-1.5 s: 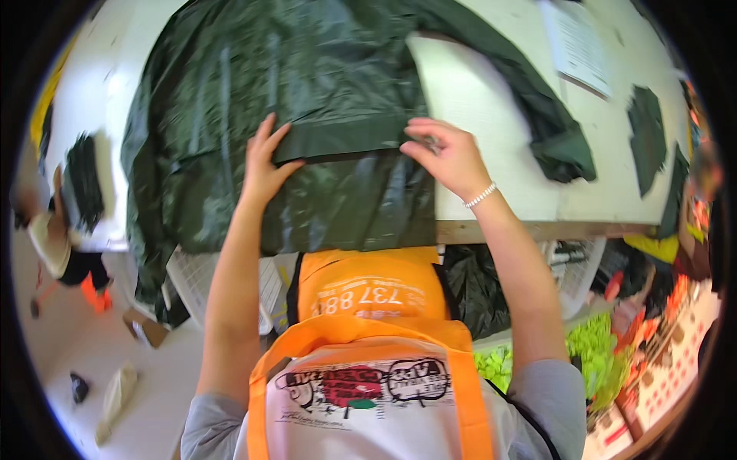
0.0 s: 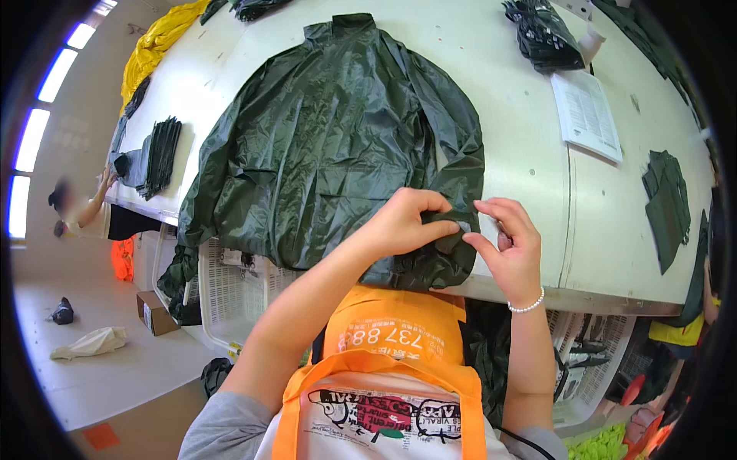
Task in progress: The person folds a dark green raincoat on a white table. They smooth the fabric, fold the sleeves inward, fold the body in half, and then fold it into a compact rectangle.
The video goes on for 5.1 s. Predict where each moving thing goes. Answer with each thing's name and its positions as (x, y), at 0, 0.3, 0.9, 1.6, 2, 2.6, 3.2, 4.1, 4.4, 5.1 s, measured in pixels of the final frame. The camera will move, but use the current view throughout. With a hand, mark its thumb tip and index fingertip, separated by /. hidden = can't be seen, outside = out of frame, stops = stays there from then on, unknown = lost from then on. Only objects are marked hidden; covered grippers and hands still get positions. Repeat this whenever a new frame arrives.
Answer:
dark green raincoat: (328, 161) (333, 160) (357, 148) (365, 152) (367, 152) (364, 152) (368, 152) (363, 157) (363, 157) (314, 159)
small thread snips: (497, 230) (498, 224) (533, 194) (513, 220) (512, 218) (509, 224) (524, 221) (520, 234) (529, 224) (541, 229)
left hand: (451, 228)/(443, 221) (465, 234)/(458, 218) (476, 223)/(471, 216) (481, 225)/(475, 217) (486, 223)/(480, 217) (482, 228)/(476, 220) (475, 227)/(478, 214) (482, 226)/(487, 215) (488, 221)/(491, 209) (455, 115)/(444, 114)
right hand: (472, 234)/(478, 214) (486, 226)/(485, 214) (512, 190)/(515, 204) (500, 226)/(513, 218) (499, 225)/(515, 217) (493, 228)/(510, 219) (499, 229)/(503, 213) (509, 237)/(516, 232) (507, 237)/(518, 218) (502, 237)/(507, 222)

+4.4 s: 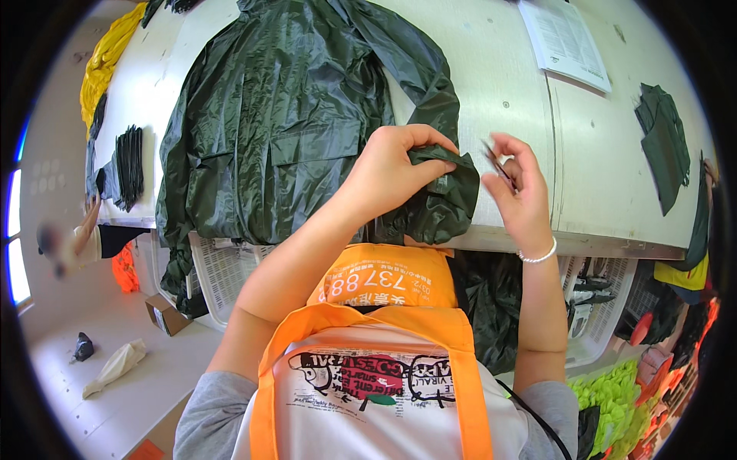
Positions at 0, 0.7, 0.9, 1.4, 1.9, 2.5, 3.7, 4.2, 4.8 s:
dark green raincoat: (288, 124) (239, 140) (259, 128) (277, 123) (280, 121) (282, 116) (289, 131) stops
small thread snips: (500, 167) (511, 175) (542, 159) (544, 187) (543, 211) (556, 217) (541, 265) (501, 217) (495, 209)
left hand: (447, 168)/(450, 154) (386, 52)/(373, 54) (446, 96)/(451, 101) (443, 138)/(413, 134) (427, 165)/(421, 145) (466, 207)/(458, 191) (439, 195)/(444, 198) (441, 192)/(443, 191) (449, 191)/(452, 192)
right hand: (473, 184)/(486, 161) (462, 187)/(468, 169) (488, 154)/(502, 151) (505, 152)/(529, 174) (526, 186)/(537, 200) (530, 199)/(545, 206) (523, 235)/(540, 248) (490, 220)/(505, 211) (481, 212)/(499, 205)

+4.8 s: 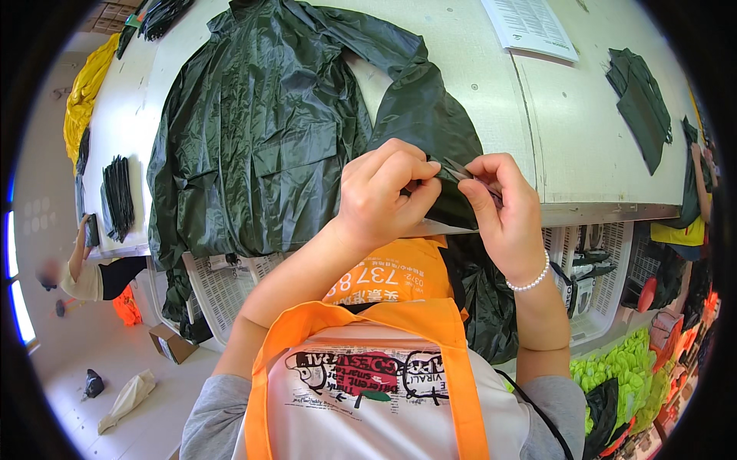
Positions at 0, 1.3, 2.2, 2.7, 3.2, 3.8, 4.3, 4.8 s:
dark green raincoat: (263, 136) (266, 121) (265, 174) (253, 185) (259, 176) (204, 194) (192, 190) (203, 165)
small thread snips: (472, 179) hidden (329, 201) (322, 164) (273, 196) (225, 232) (220, 213) (232, 200)
left hand: (424, 170)/(425, 168) (255, 143)/(231, 118) (266, 168)/(252, 141) (270, 153)/(271, 138) (264, 249)/(263, 239) (217, 243)/(208, 242) (189, 223)/(190, 219) (220, 227)/(214, 227)
right hand: (458, 184)/(475, 175) (363, 119)/(351, 90) (331, 200)/(342, 214) (293, 181)/(305, 165) (298, 214)/(305, 208) (222, 239)/(229, 228) (211, 224)/(219, 212) (226, 210)/(228, 192)

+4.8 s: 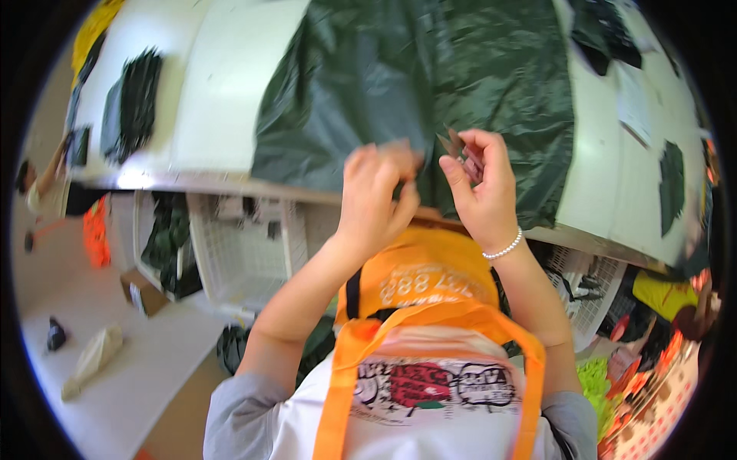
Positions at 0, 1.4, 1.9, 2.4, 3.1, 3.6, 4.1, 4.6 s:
dark green raincoat: (420, 86) (406, 74) (490, 256) (567, 421) (319, 124) (300, 103) (342, 73) (395, 43)
small thread snips: (463, 154) (638, 155) stops
left hand: (404, 178)/(408, 176) (484, 71)/(435, 59) outside (468, 448)/(508, 452) (249, 228)/(210, 218) (147, 185)/(139, 202) (218, 29)/(197, 33) outside
right hand: (444, 162)/(461, 142) (493, 119)/(476, 97) (436, 170)/(427, 152) (579, 355)/(592, 334) (259, 3)/outside (416, 61)/(418, 30) (530, 70)/(535, 33) outside

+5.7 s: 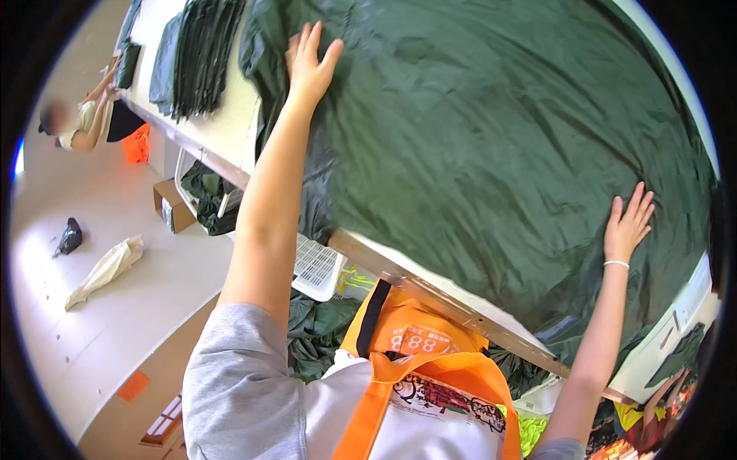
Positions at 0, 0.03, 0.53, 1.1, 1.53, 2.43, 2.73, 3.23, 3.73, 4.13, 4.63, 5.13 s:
dark green raincoat: (484, 144) (478, 143) (481, 164) (541, 191) (617, 313) (525, 195) (484, 163) (470, 239) (595, 244) (625, 260) (631, 244) (633, 257)
left hand: (338, 57)/(315, 31) (336, 45)/(316, 20) (265, 142)/(242, 141) (257, 181)/(268, 188) (226, 191)/(238, 181) (220, 211)/(227, 216) (238, 214)/(249, 211) (183, 211)/(203, 204) (436, 205)/(437, 160) (472, 171)/(468, 134) (451, 165)/(454, 128) (444, 170)/(446, 133)
right hand: (614, 208)/(638, 193) (619, 199)/(642, 184) (575, 262)/(598, 242) (604, 365)/(598, 368) unknown

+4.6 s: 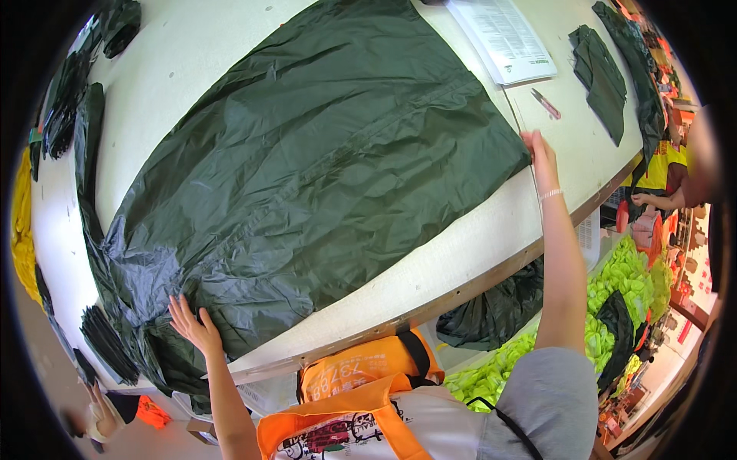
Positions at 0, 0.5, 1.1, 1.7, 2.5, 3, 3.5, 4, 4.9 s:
dark green raincoat: (322, 172) (323, 184) (252, 252) (229, 251) (186, 298) (193, 300) (210, 288) (206, 271) (241, 306)
left hand: (200, 307)/(178, 295) (208, 307)/(187, 294) (222, 322)/(193, 310) (225, 380)/(221, 370) (170, 374)/(165, 368) (167, 374)/(159, 365) (192, 339)/(167, 323) (124, 276)/(103, 278) (177, 374)/(160, 374)
right hand: (533, 131)/(520, 139) (544, 113)/(545, 126) (507, 158)/(512, 140) (257, 398)/(256, 371) (326, 244)/(332, 201) (349, 240)/(375, 241) (294, 286)/(270, 264) (296, 103)/(257, 81) (465, 240)/(429, 212)

